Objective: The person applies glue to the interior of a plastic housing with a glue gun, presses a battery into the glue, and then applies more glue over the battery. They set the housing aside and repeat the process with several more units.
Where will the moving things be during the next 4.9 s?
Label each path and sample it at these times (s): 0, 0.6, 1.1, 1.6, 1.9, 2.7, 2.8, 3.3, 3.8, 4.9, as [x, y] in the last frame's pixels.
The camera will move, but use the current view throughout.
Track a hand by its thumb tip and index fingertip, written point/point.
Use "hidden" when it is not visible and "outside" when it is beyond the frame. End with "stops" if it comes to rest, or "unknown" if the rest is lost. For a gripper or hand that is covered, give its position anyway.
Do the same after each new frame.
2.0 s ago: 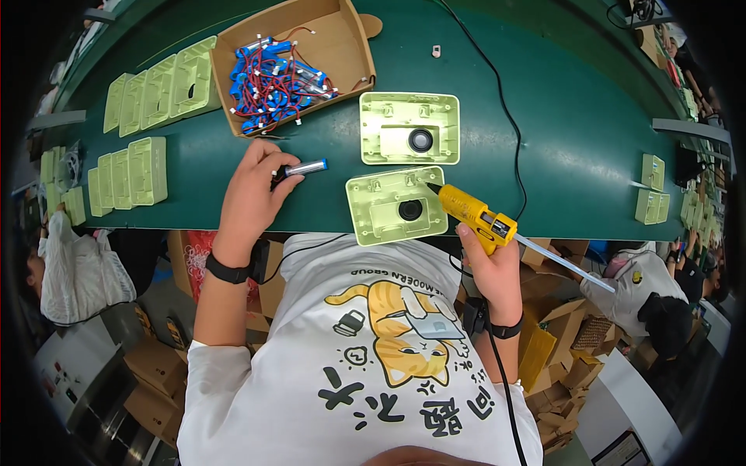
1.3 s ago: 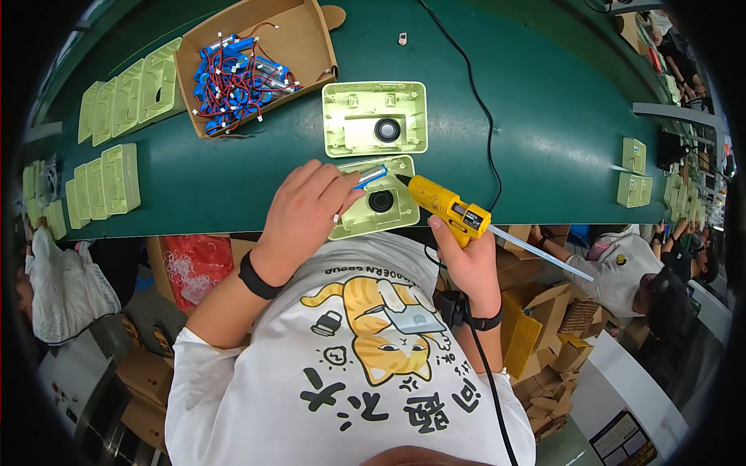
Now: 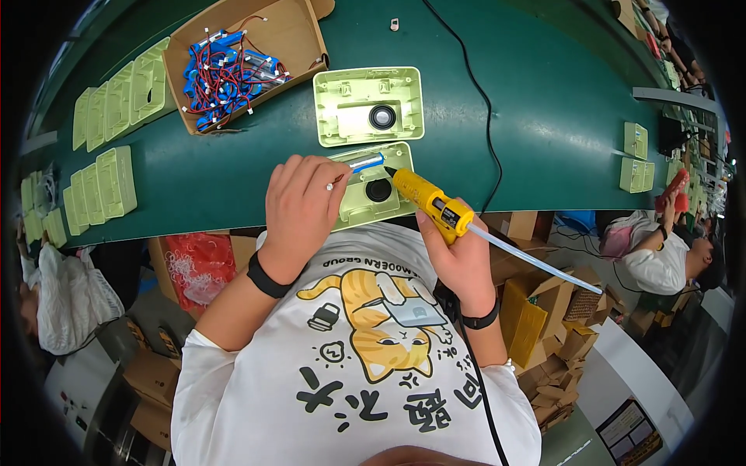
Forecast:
yellow hot glue gun: [431, 202] [422, 200] [425, 204] [433, 206] [401, 202] [384, 208] [386, 207] [389, 206] [388, 207] [548, 256]
light green plastic housing: [372, 184] [363, 186] [364, 186] [364, 187] [362, 187] [365, 187] [364, 187] [364, 186] [363, 188] [494, 164]
blue battery with wire lead: [365, 162] [364, 163] [363, 163] [359, 163] [358, 163] [355, 163] [355, 162] [355, 162] [355, 163] [488, 143]
left hand: [341, 178]/[340, 172] [339, 167]/[323, 140] [344, 172]/[324, 142] [337, 176]/[323, 147] [337, 180]/[334, 169] [330, 191]/[328, 185] [331, 192]/[328, 186] [331, 191]/[329, 185] [331, 190]/[329, 184] [457, 192]/[472, 132]
right hand: [419, 218]/[426, 213] [411, 219]/[416, 216] [412, 217]/[417, 214] [420, 221]/[425, 218] [390, 221]/[400, 219] [376, 233]/[385, 226] [377, 232]/[385, 222] [378, 232]/[390, 227] [378, 231]/[389, 227] [544, 282]/[517, 275]

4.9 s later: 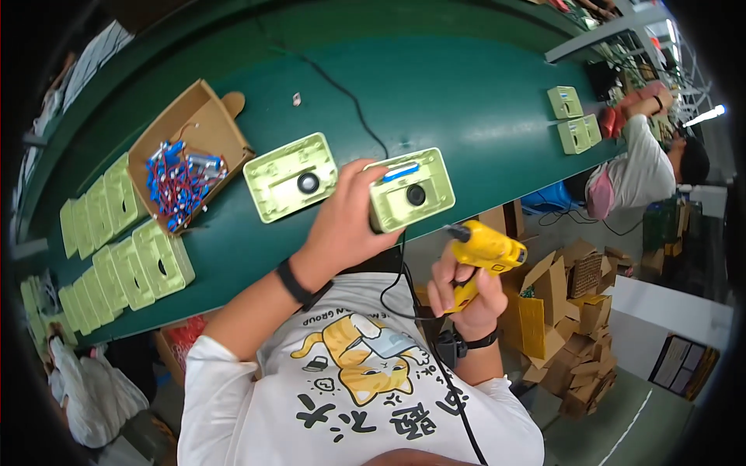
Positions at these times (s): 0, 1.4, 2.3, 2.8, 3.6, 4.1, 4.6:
yellow hot glue gun: [484, 249] [322, 223] [372, 221] [376, 223] [377, 228] stops
light green plastic housing: [410, 189] [522, 123] stops
light green plastic housing: [290, 177] [304, 235] [311, 235] [316, 235] [307, 235] stops
blue battery with wire lead: [400, 172] [518, 115] stops
blue battery with wire lead: hidden hidden hidden hidden hidden [218, 142] [291, 222]
left hand: [394, 224]/[384, 168] [302, 263]/[265, 212] [317, 275]/[276, 215] [320, 276]/[276, 217] [219, 180]/[219, 164] [220, 151]/[215, 138] [281, 236]/[277, 223]
right hand: [488, 274]/[460, 277] [316, 240]/[322, 253] [360, 240]/[360, 239] [364, 242]/[364, 240] [367, 245]/[361, 232] stops

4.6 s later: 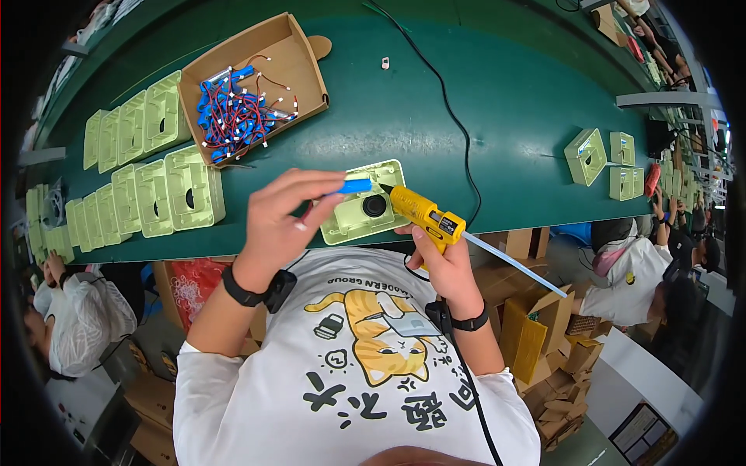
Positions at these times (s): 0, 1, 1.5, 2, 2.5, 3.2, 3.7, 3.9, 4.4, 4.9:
yellow hot glue gun: [425, 214] [424, 216] [416, 215] [420, 219] [424, 218] [378, 216] [381, 216] [381, 218] [388, 218] [389, 215]
light green plastic housing: [362, 204] [362, 204] [362, 202] [360, 202] [359, 201] [355, 201] [350, 201] [348, 202] [344, 201] [340, 201]
blue battery with wire lead: [354, 185] [367, 180] [361, 178] [351, 176] [337, 174] [318, 173] [310, 177] stops
left hand: [339, 197]/[340, 183] [337, 214]/[350, 199] [331, 219]/[356, 195] [339, 247]/[351, 189] [342, 240]/[353, 186] [347, 239]/[329, 177] stops
right hand: [414, 228]/[407, 216] [412, 232]/[405, 219] [402, 231]/[402, 228] [405, 232]/[406, 232] [407, 229]/[409, 228] [372, 233]/[383, 234] [371, 232]/[382, 234] [372, 236]/[381, 235] [378, 235]/[386, 231] [376, 233]/[374, 232]

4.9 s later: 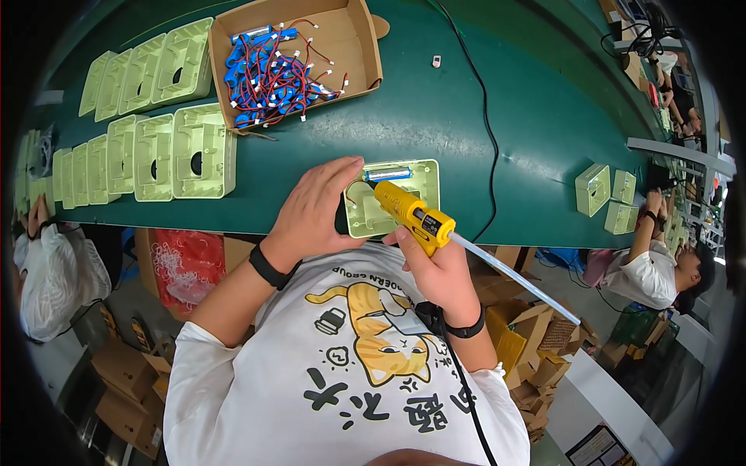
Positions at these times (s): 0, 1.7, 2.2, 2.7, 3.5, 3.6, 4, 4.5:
yellow hot glue gun: [414, 214] [510, 255] [490, 200] [489, 183] [490, 186] [491, 187] [486, 197] [412, 200]
light green plastic housing: [392, 198] [611, 154] stops
light green plastic housing: [154, 157] [154, 157] [154, 157] [159, 186] [401, 224] stops
light green plastic housing: [204, 151] [204, 151] [204, 151] [205, 154] [396, 137] [388, 137] stops
blue battery with wire lead: [388, 175] [614, 147] stops
left hand: [361, 230]/[362, 160] [457, 158]/[493, 130] [269, 143]/[277, 131] [177, 170]/[181, 164] [359, 140]/[353, 135] [312, 61]/[306, 55] [283, 38]/[277, 33] [288, 41]/[276, 33]
right hand: [399, 231]/[394, 229] [488, 270]/[475, 255] [474, 209]/[465, 200] [480, 191]/[467, 182] [483, 195]/[469, 186] [484, 196]/[470, 187] [474, 208]/[460, 199] [405, 220]/[401, 228]

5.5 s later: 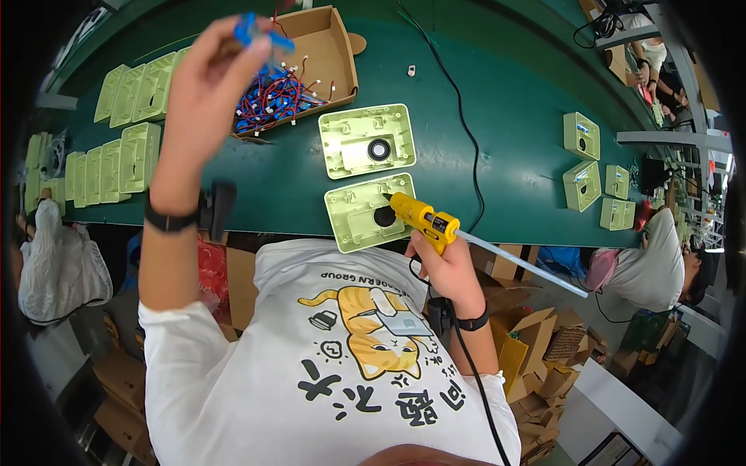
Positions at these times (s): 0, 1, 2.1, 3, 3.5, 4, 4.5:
yellow hot glue gun: [423, 219] [422, 232] [438, 236] [435, 231] stops
light green plastic housing: [371, 212] [371, 212] [371, 212] [371, 212] [386, 214] stops
blue battery with wire lead: [246, 29] [295, 194] [374, 197] stops
blue battery with wire lead: [277, 41] [298, 146] stops
left hand: [262, 57]/[264, 34] [300, 194]/[297, 175] [371, 209]/[362, 201] [363, 208]/[351, 208] [362, 206]/[353, 205] [362, 203]/[364, 184] [363, 202]/[368, 182]
right hand: [413, 236]/[409, 232] [411, 248]/[417, 249] [425, 251]/[421, 236] [422, 243]/[419, 228] [422, 241]/[418, 223] [418, 247]/[415, 244] [417, 243]/[415, 248]

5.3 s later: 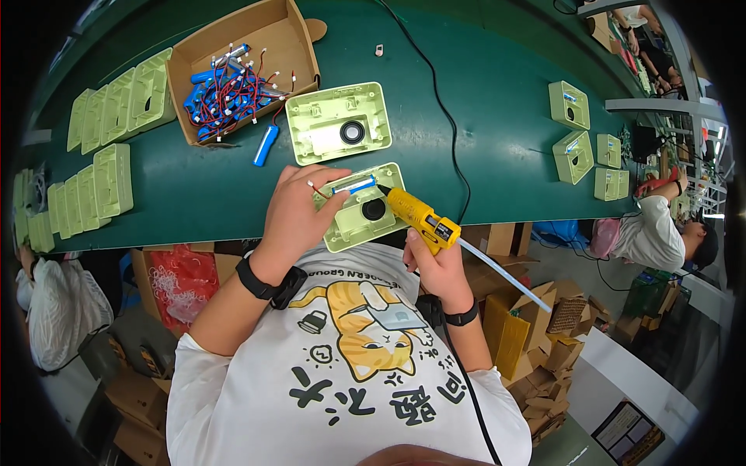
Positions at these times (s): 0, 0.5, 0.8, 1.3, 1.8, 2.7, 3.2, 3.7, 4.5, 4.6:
yellow hot glue gun: [421, 218] [419, 224] [382, 219] [379, 222] [389, 223] [477, 240] [496, 266] [430, 195] [353, 175] [354, 174]
light green plastic housing: [362, 207] [362, 207] [365, 208] [367, 208] [367, 208] [395, 198] [540, 135] stops
light green plastic housing: [338, 122] [338, 122] [338, 122] [338, 122] [338, 122] [338, 122] [338, 122] [334, 167] [329, 185] [329, 186]
blue battery with wire lead: [356, 185] [355, 187] [358, 185] [359, 186] [358, 186] [396, 186] [536, 124] stops
left hand: [342, 196]/[346, 173] [331, 201]/[344, 172] [323, 209]/[343, 170] [322, 210]/[345, 173] [323, 209]/[344, 174] [350, 201]/[372, 163] [406, 150]/[430, 116] [311, 206]/[312, 192] [326, 215]/[290, 152] [326, 215]/[291, 151]
right hand: [406, 233]/[402, 226] [404, 244]/[406, 234] [374, 241]/[377, 233] [369, 244]/[376, 240] [376, 243]/[378, 240] [470, 262]/[448, 258] [486, 276]/[473, 266] [422, 205]/[410, 191] [341, 193]/[343, 192] [341, 192]/[343, 194]

